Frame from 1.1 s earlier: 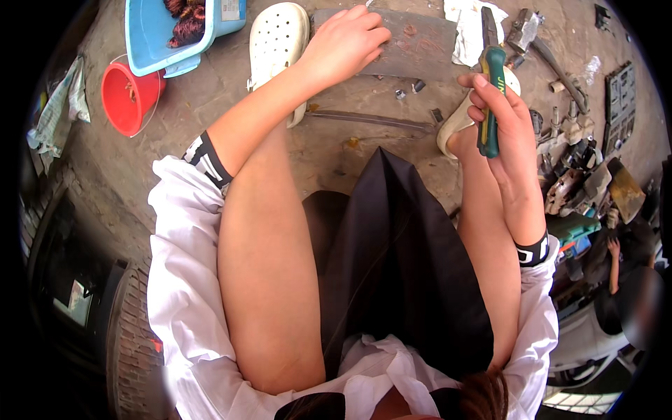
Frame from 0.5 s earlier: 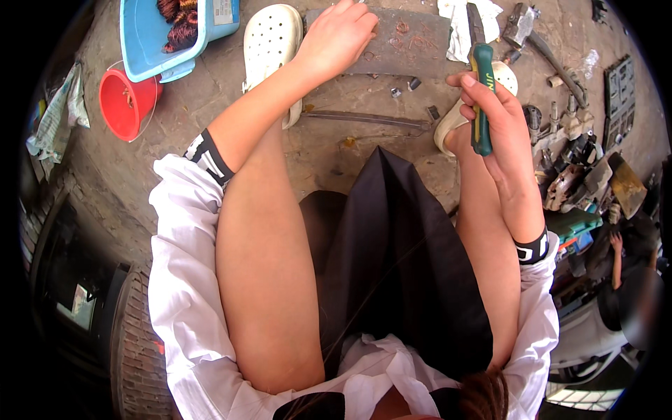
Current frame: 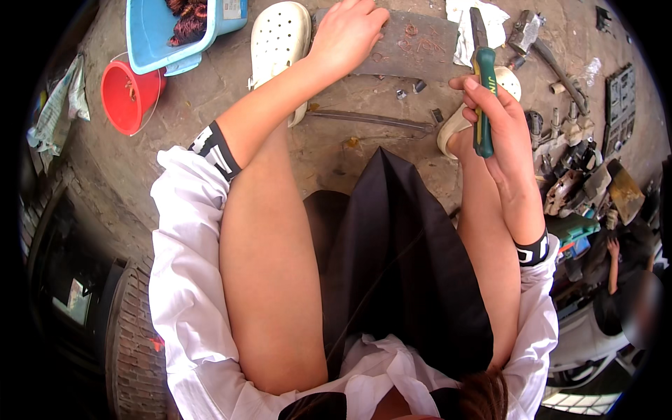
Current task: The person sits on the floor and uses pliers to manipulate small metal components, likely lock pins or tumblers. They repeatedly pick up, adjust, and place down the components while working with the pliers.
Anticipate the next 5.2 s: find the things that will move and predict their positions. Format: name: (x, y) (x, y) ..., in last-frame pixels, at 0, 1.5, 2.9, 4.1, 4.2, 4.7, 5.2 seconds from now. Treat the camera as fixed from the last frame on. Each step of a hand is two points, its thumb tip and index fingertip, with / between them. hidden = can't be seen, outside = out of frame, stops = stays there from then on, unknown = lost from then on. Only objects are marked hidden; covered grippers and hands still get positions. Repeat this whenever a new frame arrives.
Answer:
green and yellow pliers: (483, 71) (494, 77) (502, 73) (457, 97) (499, 66) (470, 104) (461, 110)
long thin copper wire: (383, 278) hidden (415, 255) (396, 277) (434, 191) (441, 160) (417, 195)
left hand: (377, 32)/(380, 18) (428, 68)/(433, 57) (419, 39)/(422, 37) (424, 75)/(425, 77) (445, 115)/(445, 117) (425, 36)/(434, 49) (413, 44)/(423, 51)
right hand: (468, 80)/(455, 82) (469, 115)/(468, 105) (477, 125)/(476, 109) (464, 133)/(459, 133) (491, 97)/(488, 97) (458, 160)/(467, 151) (452, 169)/(465, 165)

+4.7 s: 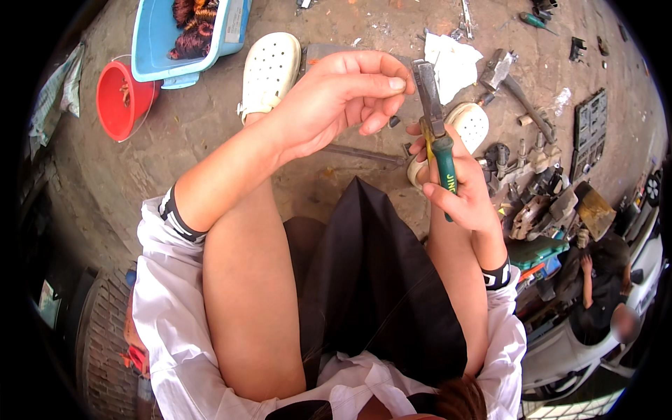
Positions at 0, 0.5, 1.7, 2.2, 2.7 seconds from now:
green and yellow pliers: (438, 139) (429, 144) (479, 105) (479, 103) (487, 105)
long thin copper wire: (410, 189) (387, 219) (371, 198) (362, 193) (385, 202)
left hand: (402, 81)/(409, 92) (391, 87)/(399, 93) (415, 147)/(409, 151) (417, 152)/(414, 153) (422, 141)/(420, 152)
right hand: (425, 189)/(433, 181) (420, 197)/(432, 193) (429, 141)/(430, 130) (430, 140)/(432, 132) (443, 135)/(445, 124)

